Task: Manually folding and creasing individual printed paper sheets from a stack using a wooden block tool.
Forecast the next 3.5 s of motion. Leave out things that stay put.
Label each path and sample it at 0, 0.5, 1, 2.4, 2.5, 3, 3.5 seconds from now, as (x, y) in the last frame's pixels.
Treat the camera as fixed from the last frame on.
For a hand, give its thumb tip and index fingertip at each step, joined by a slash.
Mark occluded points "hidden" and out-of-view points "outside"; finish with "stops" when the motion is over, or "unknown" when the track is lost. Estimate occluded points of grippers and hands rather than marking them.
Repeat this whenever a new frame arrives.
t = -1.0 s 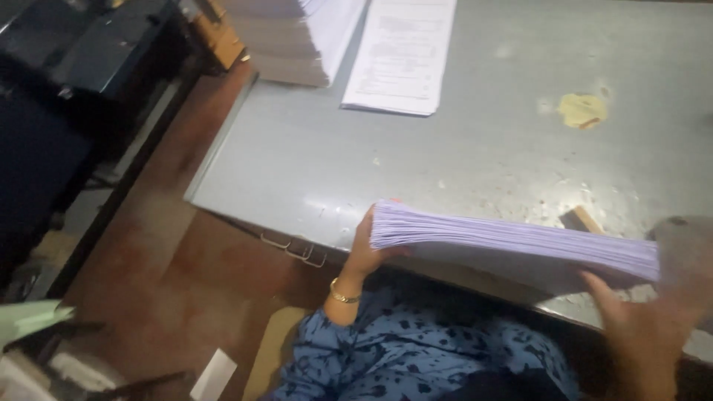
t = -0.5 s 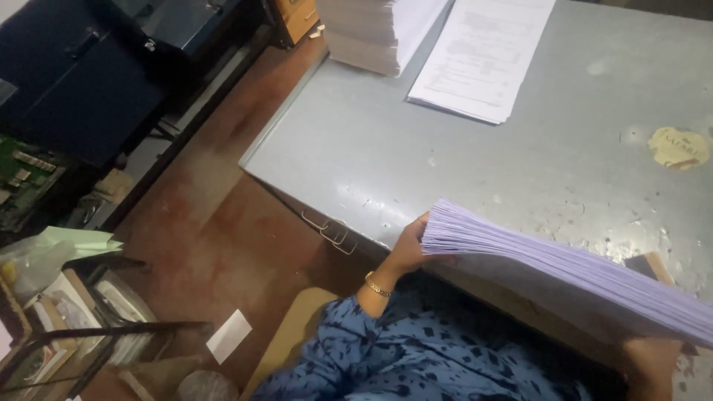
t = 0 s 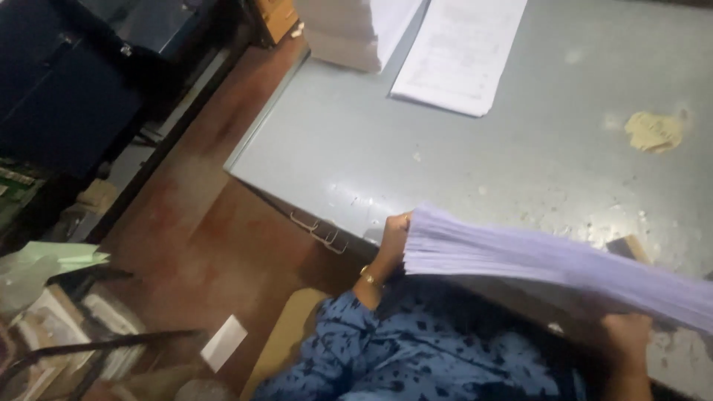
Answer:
thick bundle of printed paper sheets: (557, 271) (558, 249) (512, 267) (505, 300) (508, 310) outside outside
left hand: (438, 242)/(428, 234) (434, 253)/(422, 238) (426, 262)/(418, 261) (423, 281)/(427, 262) (431, 290)/(436, 268) (667, 204)/(689, 209) (536, 226)/(541, 226)
right hand: (605, 308)/(623, 278) (580, 327)/(585, 320) (579, 324)/(574, 317) (570, 367)/(573, 341) (572, 387)/(582, 357) outside outside

